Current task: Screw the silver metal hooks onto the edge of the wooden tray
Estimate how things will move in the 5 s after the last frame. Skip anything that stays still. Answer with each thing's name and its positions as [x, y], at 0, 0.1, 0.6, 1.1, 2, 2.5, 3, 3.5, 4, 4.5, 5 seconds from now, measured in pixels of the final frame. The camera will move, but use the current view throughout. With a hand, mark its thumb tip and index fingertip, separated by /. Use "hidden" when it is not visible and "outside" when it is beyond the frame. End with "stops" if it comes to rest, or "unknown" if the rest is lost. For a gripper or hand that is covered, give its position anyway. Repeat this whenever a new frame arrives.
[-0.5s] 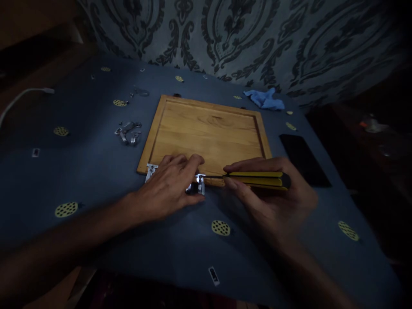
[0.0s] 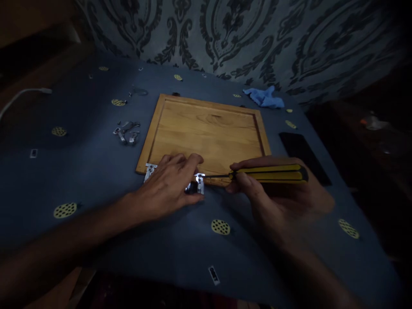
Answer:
yellow and black screwdriver: [259, 174] [258, 174] [248, 175] [249, 177] [249, 177] [245, 178] [246, 178] [255, 177] [246, 178] [245, 175] [246, 179]
right hand: [231, 170]/[241, 167] [230, 170]/[239, 167] [225, 179]/[228, 166] [225, 174]/[231, 171] [225, 176]/[234, 172] [225, 180]/[229, 173] [227, 177]/[235, 175] [229, 174]/[240, 173] [225, 177]/[232, 172] [225, 181]/[227, 167] [224, 179]/[235, 176]

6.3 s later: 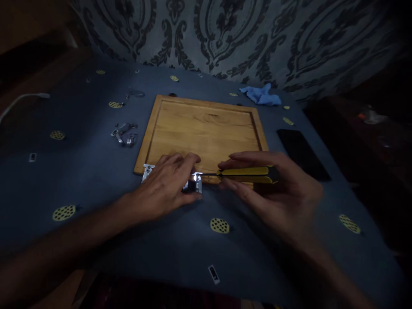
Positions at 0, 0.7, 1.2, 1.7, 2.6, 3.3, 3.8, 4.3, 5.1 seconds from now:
yellow and black screwdriver: [241, 173] [239, 175] [241, 177] [252, 172] [240, 173] [247, 173] [248, 171] [241, 180] [243, 174]
right hand: [220, 178]/[227, 161] [220, 180]/[220, 172] [218, 177]/[225, 173] [226, 171]/[235, 169] [219, 178]/[218, 170] [222, 173]/[231, 172] [224, 172]/[230, 168] [219, 181]/[219, 175] [223, 181]/[223, 161]

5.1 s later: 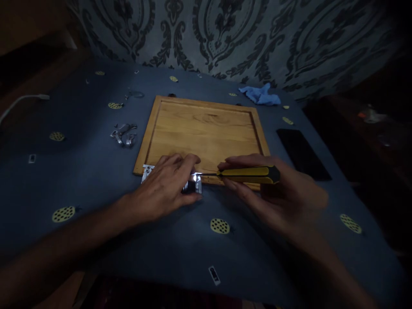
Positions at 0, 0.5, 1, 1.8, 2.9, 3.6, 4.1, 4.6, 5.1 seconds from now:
yellow and black screwdriver: [242, 174] [244, 182] [246, 176] [254, 174] [244, 175] [236, 171] [236, 167] [239, 167] [250, 168]
right hand: [223, 181]/[223, 161] [227, 184]/[224, 175] [222, 178]/[224, 172] [228, 171]/[239, 170] [222, 179]/[219, 171] [211, 171]/[219, 173] [210, 166]/[224, 174] [213, 168]/[223, 173] [226, 168]/[229, 167]

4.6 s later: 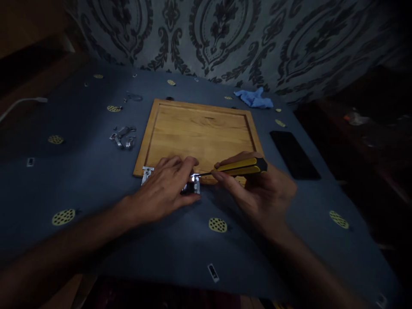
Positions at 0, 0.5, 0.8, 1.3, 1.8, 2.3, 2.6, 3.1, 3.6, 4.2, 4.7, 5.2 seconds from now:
yellow and black screwdriver: [235, 168] [245, 169] [242, 169] [236, 169] [236, 168] [233, 165] [227, 162] [224, 158] [229, 159] [235, 158] [232, 161] [230, 161]
right hand: [211, 170]/[220, 174] [223, 169]/[225, 168] [221, 169]/[222, 168] [214, 174]/[212, 164] [215, 174]/[212, 158] [216, 174]/[208, 157] [213, 172]/[201, 160] [211, 168]/[201, 151] [211, 166]/[210, 163] [216, 163]/[216, 163] [213, 167]/[213, 166] [210, 165]/[214, 167]

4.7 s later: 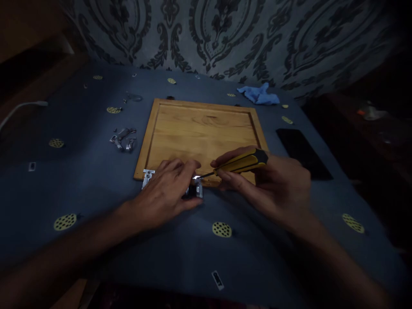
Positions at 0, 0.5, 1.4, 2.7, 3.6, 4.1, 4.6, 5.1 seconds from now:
yellow and black screwdriver: [236, 164] [234, 165] [248, 165] [239, 167] [242, 169] [244, 171] stops
right hand: [215, 171]/[215, 169] [212, 169]/[217, 171] [223, 166]/[227, 169] [219, 175]/[216, 171] [222, 171]/[221, 171] [223, 174]/[223, 174] [226, 174]/[223, 174] [229, 178]/[224, 174]

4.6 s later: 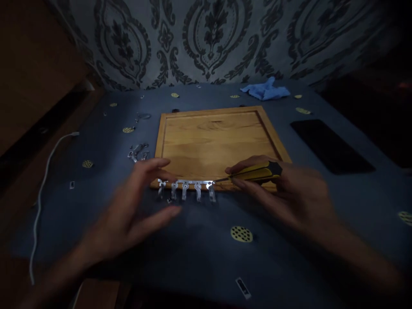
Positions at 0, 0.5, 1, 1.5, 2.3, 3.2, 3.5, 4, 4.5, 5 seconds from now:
yellow and black screwdriver: [251, 173] [251, 175] [247, 174] [240, 175] [233, 178] [245, 165] [257, 165] [261, 168] [256, 169] [243, 172]
left hand: [171, 214]/[167, 172] [184, 204]/[187, 169] [185, 200]/[185, 168] [159, 206]/[143, 174] outside [206, 214]/[207, 190] [209, 204]/[209, 171] [213, 204]/[212, 170] stops
right hand: [233, 178]/[230, 178] [236, 181]/[230, 178] [231, 180]/[232, 178] [230, 182]/[229, 180] [221, 186]/[228, 183] [235, 167]/[236, 171] [241, 167]/[244, 173] [239, 170]/[240, 172] [235, 171]/[235, 174] [221, 176]/[228, 178]

